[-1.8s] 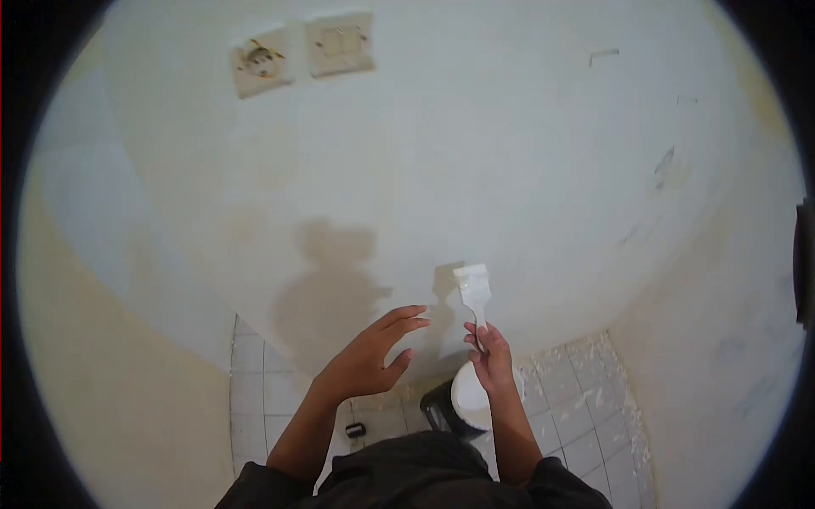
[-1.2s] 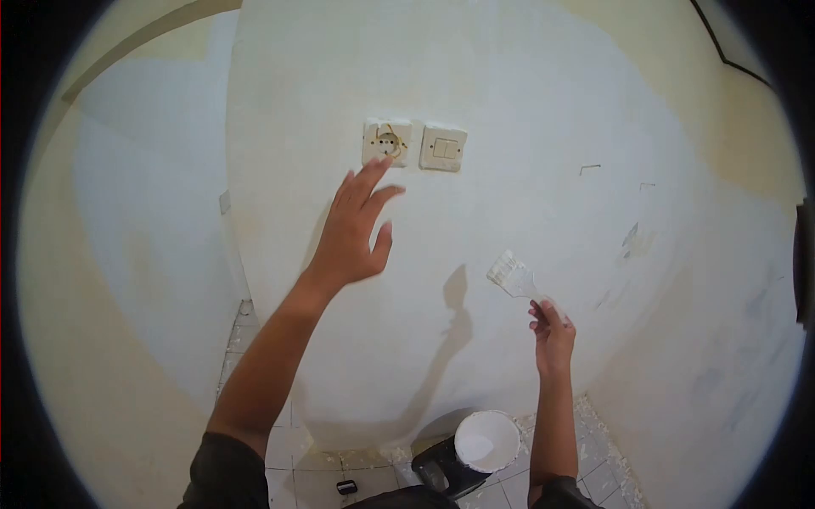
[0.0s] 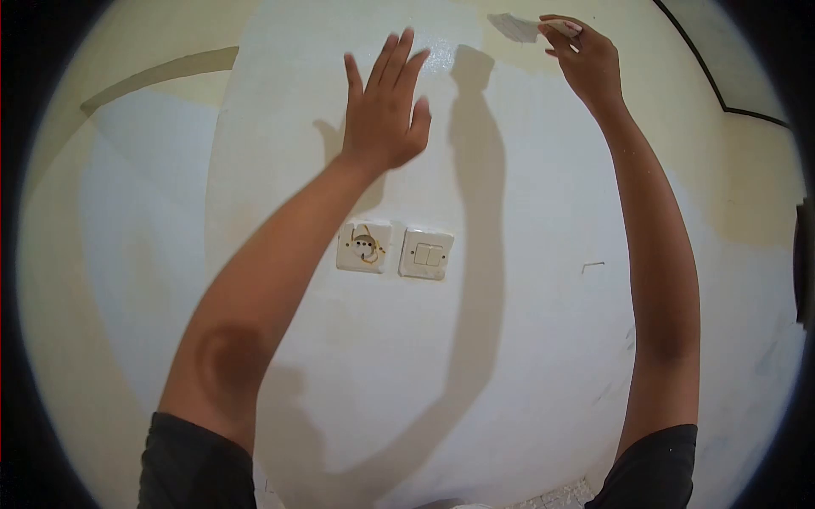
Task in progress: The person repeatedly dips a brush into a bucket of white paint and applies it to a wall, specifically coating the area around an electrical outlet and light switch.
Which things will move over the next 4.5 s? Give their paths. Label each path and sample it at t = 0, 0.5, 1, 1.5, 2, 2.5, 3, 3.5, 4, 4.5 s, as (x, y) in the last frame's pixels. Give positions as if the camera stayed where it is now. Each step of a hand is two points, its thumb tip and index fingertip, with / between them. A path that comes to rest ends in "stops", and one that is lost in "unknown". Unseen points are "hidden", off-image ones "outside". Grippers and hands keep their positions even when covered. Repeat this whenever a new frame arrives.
white paintbrush: (528, 29) (499, 31) (499, 49) (507, 51) (503, 51) (493, 28) (487, 5) (509, 60) (516, 55) (509, 21)
left hand: (418, 102)/(426, 53) (437, 93)/(427, 47) (449, 109)/(441, 59) (459, 103)/(462, 52) (441, 122)/(447, 70) (439, 127)/(446, 81) (437, 128)/(447, 74) (451, 159)/(465, 100) (457, 158)/(468, 113) (450, 151)/(463, 112)
right hand: (545, 25)/(541, 18) (509, 31)/(505, 26) (518, 39)/(509, 39) (516, 42)/(517, 37) (522, 34)/(518, 29) (510, 14)/(507, 12) (504, 2)/outside (531, 55)/(524, 50) (533, 42)/(532, 34) (521, 11)/(522, 12)

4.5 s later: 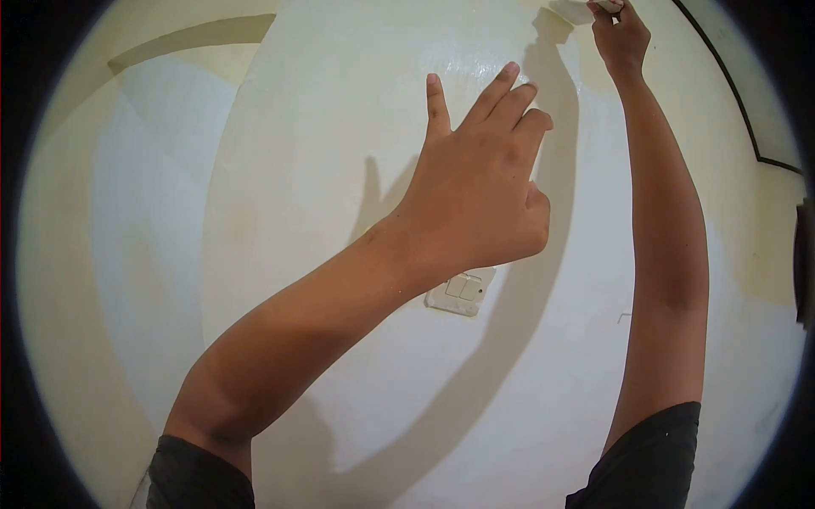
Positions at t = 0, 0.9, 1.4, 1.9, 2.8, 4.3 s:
white paintbrush: (581, 11) (622, 118) (669, 52) (671, 62) (609, 9) (577, 21)
left hand: (512, 176)/(535, 124) (599, 252)/(618, 218) (620, 287)/(647, 241) (672, 258)/(688, 211) (582, 215)/(600, 169) (520, 202)/(543, 129)
right hand: (596, 3)/(597, 4) (644, 102)/(644, 100) (694, 45)/(696, 47) (681, 68)/(687, 69) (629, 10)/(635, 4) (597, 20)/(601, 12)

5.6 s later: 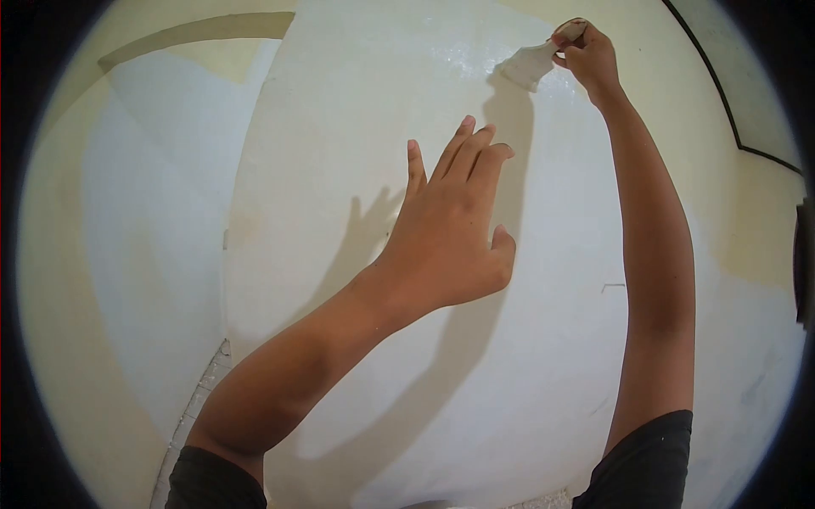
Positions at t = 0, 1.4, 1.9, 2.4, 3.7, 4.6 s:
white paintbrush: (537, 60) (537, 80) (508, 56) (509, 9) (532, 20) (538, 70)
left hand: (487, 224)/(503, 157) (482, 224)/(499, 162) (469, 217)/(482, 163) (458, 208)/(471, 152) (452, 212)/(461, 157) (460, 216)/(476, 156)
right hand: (559, 40)/(555, 34) (557, 61)/(554, 53) (525, 50)/(525, 40) outside/(523, 0) (547, 17)/(550, 10) (557, 66)/(552, 60)

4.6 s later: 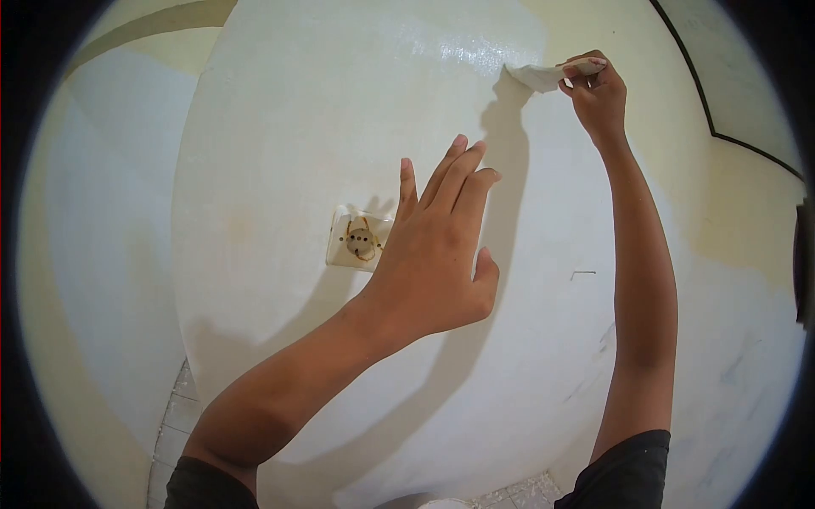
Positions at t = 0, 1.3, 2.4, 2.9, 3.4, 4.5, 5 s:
white paintbrush: (548, 76) (559, 68) (529, 1) (576, 36) (524, 474) outside outside
left hand: (470, 250)/(494, 179) (482, 259)/(509, 197) (430, 229)/(457, 149) (510, 368)/(572, 261) outside outside outside
right hand: (570, 74)/(566, 67) (578, 67)/(577, 63) outside (599, 36)/(601, 34) (545, 484)/(542, 482) outside outside

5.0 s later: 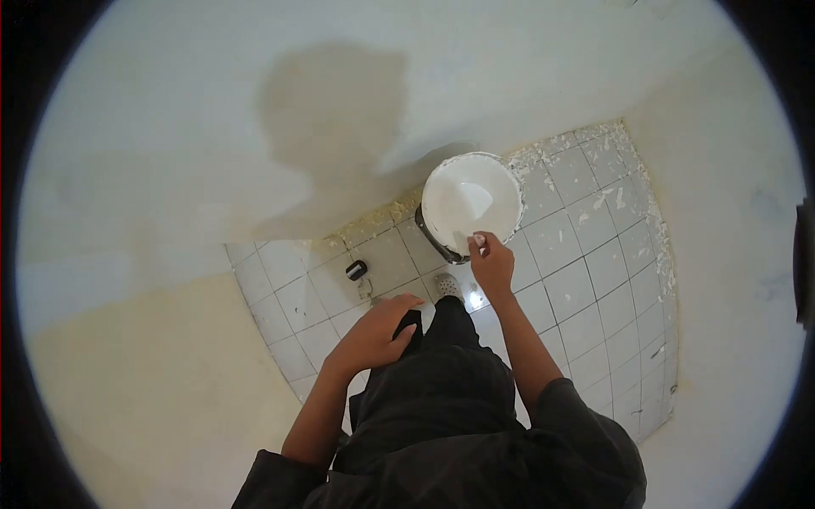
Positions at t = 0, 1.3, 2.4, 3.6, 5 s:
white paintbrush: (478, 237) (475, 200) (489, 242) (463, 196) hidden
left hand: (412, 332)/(421, 303) (461, 300)/(465, 273) (480, 330)/(485, 302) (262, 279)/(236, 230) (122, 412)/(86, 382)
right hand: (471, 240)/(476, 236) (471, 202)/(470, 202) (493, 259)/(498, 249) (513, 205)/(494, 201) unknown

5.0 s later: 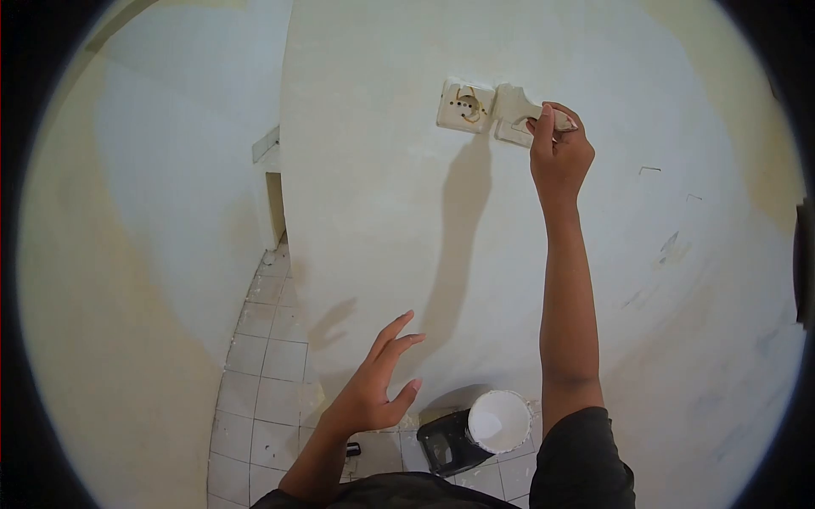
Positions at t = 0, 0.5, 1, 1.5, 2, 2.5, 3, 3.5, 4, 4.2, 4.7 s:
white paintbrush: (525, 109) (520, 140) (529, 89) (520, 146) (521, 109) (526, 118) (501, 165) (527, 97) (499, 182) (497, 175) (543, 177)
left hand: (417, 384)/(424, 338) (432, 389)/(442, 339) (435, 394)/(447, 344) (449, 400)/(464, 351) (443, 400)/(459, 352) (456, 409)/(476, 361) (456, 413)/(475, 365) (464, 418)/(484, 369) (454, 419)/(472, 372) stops
right hand: (544, 109)/(543, 107) (543, 130)/(538, 138) (546, 81)/(547, 85) (536, 137)/(536, 141) (533, 103)/(535, 104) (541, 100)/(539, 105) (510, 170)/(512, 167) (543, 81)/(541, 84) (506, 188)/(507, 182) (526, 168)/(519, 168) (574, 204)/(568, 198)

